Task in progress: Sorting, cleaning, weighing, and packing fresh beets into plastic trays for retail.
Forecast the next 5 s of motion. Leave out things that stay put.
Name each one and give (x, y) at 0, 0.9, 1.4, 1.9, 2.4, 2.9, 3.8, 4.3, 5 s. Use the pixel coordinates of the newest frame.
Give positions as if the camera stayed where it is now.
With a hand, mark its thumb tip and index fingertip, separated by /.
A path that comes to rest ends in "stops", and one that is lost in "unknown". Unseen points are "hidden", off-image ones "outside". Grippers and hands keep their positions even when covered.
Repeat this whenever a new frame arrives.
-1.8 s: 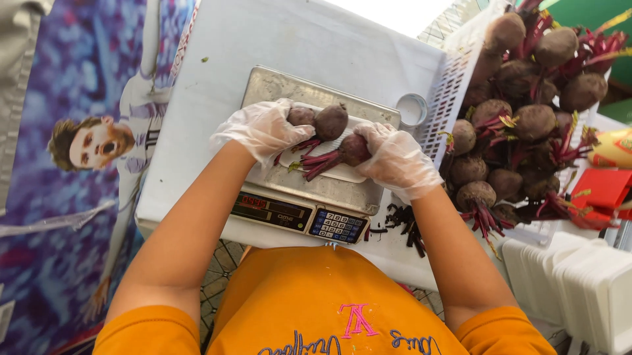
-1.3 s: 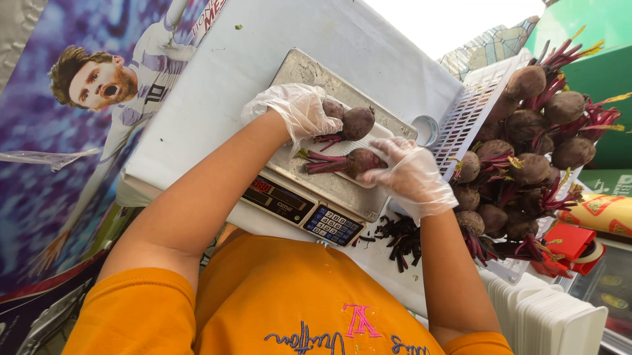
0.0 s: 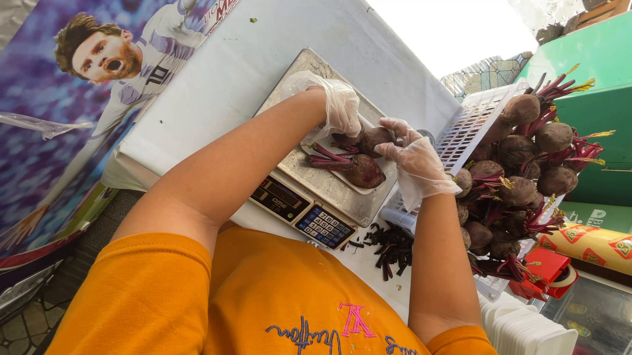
round beet with short stems: (346, 138) (349, 125) (344, 117) (344, 117) (344, 117) (344, 117) (344, 117) (344, 117) (339, 112)
round beet with thin pink stems: (376, 141) (374, 146) (381, 146) (381, 146) (381, 146) (381, 146) (371, 134) (377, 136) (365, 130)
left hand: (353, 139)/(344, 118) (350, 144)/(341, 124) (364, 101)/(358, 48) (216, 71)/(189, 17) (176, 73)/(149, 23) (161, 87)/(135, 35) (123, 118)/(90, 67) (94, 133)/(64, 89) (334, 129)/(331, 105)
right hand: (373, 147)/(376, 121) (378, 160)/(373, 133) (439, 155)/(458, 123) (452, 187)/(472, 166) (427, 189)/(437, 169) (394, 181)/(398, 161) (379, 144)/(363, 121) (386, 158)/(362, 127) (379, 141)/(364, 113)

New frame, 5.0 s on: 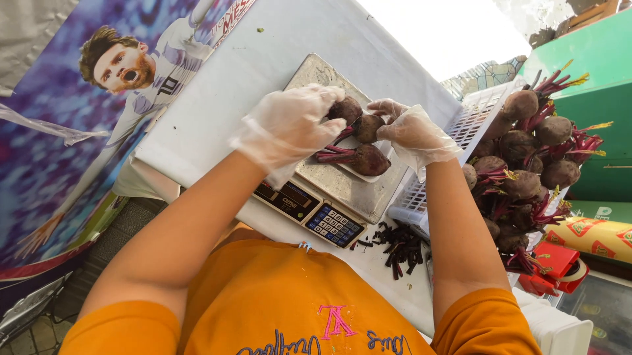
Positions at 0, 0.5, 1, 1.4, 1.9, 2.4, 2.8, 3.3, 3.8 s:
left hand: (341, 124)/(337, 102) (281, 60)/(272, 27) (169, 75)/(157, 48) (159, 83)/(145, 58) (155, 88)/(141, 65) (170, 85)/(154, 56) (161, 82)/(145, 53) (148, 84)/(136, 59) (141, 85)/(129, 57)
right hand: (384, 137)/(367, 111) (440, 164)/(445, 141) (368, 183)/(380, 149) (364, 175)/(369, 144) (371, 153)/(375, 145) (347, 168)/(372, 142) (353, 165)/(382, 136) (510, 176)/(529, 170) (514, 180)/(534, 174)

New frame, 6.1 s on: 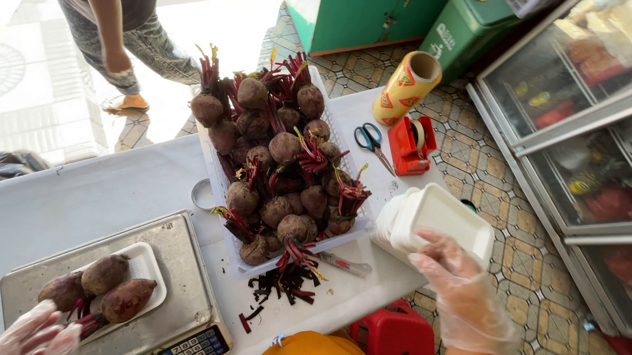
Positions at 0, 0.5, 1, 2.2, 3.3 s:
beet with long yellow-tipped stems: (284, 147) (284, 147) (273, 139) (253, 279) (383, 208)
left hand: (88, 332)/(64, 302) outside outside (263, 289)/(254, 257) outside/(106, 301)
right hand: (416, 258)/(412, 236) (366, 195)/(361, 189) (277, 151)/(267, 145) (235, 325)/(255, 272) (361, 224)/(390, 186)

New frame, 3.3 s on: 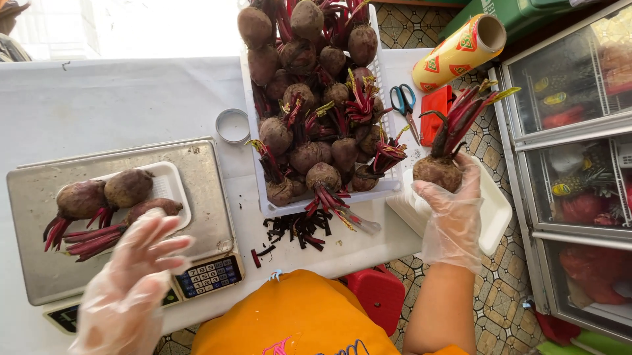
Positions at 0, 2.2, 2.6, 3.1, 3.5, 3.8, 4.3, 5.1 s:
round beet with thin pink stems: (128, 187) (128, 187) (128, 187) (128, 187) (128, 187) (128, 187) (128, 187) (87, 169)
beet with long yellow-tipped stems: (437, 174) hidden hidden (317, 66) stops
brown beet with splayed red stems: (307, 19) (349, 41) (340, 134) (309, 152) (317, 157) (318, 169) (306, 195) (215, 182)
left hand: (160, 277)/(159, 219) (146, 280)/(118, 238) (193, 297)/(182, 254) (207, 304)/(196, 262) (211, 305)/(200, 266) (197, 314)/(194, 273) (18, 244)/outside (92, 191)/(76, 169)
right hand: (416, 185)/(450, 153) (351, 84)/(338, 57) (349, 123)/(337, 99) (318, 153)/(321, 108) (326, 156)/(331, 122) (340, 152)/(341, 162) (319, 171)/(289, 179) (223, 214)/(202, 161)

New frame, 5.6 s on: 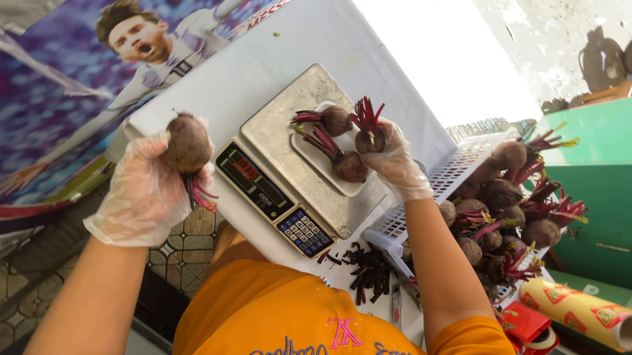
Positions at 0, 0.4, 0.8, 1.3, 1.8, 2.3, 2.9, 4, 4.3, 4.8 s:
round beet with thin pink stems: (187, 143) (176, 184) (158, 184) (153, 181) (148, 186) (204, 190) (333, 183) (440, 276) (425, 255) (425, 255)
brown beet with splayed red stems: (370, 141) (363, 150) (365, 150) (365, 150) (365, 150) (364, 151) (371, 157) (516, 322) (478, 332) (416, 313)
left hand: (167, 143)/(200, 129) (156, 183)/(174, 176) (136, 185)/(150, 179) (130, 181)/(148, 175) (125, 190)/(130, 183) (210, 198)/(208, 172) (325, 210)/(331, 177) (431, 294)/(447, 272) (495, 314)/(484, 330) (450, 288)/(435, 351)
right hand: (363, 159)/(372, 127) (372, 175)/(361, 143) (381, 179)/(379, 131) (407, 178)/(417, 130) (407, 177)/(415, 134) (350, 164)/(365, 144) (356, 167)/(360, 148) (518, 346)/(552, 303) outside/(520, 320) (468, 338)/(483, 320)

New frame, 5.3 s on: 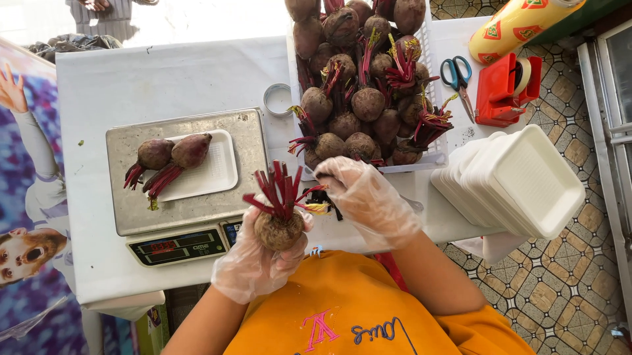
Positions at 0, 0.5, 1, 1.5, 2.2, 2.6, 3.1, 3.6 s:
brown beet with splayed red stems: (278, 228) (276, 207) (254, 223) (206, 183) (199, 172) (185, 182) stops
left hand: (258, 204)/(308, 226) (301, 215)/(277, 183) (248, 224)/(244, 197) (132, 224)/(127, 209) (84, 257)/(81, 250) (1, 310)/outside (10, 315)/outside (2, 323)/outside
right hand: (320, 185)/(315, 179) (335, 212)/(329, 197) (262, 249)/(248, 198) (200, 215)/(192, 177) (207, 188)/(179, 179) (200, 180)/(189, 140) (226, 158)/(217, 117) (226, 155)/(217, 115)

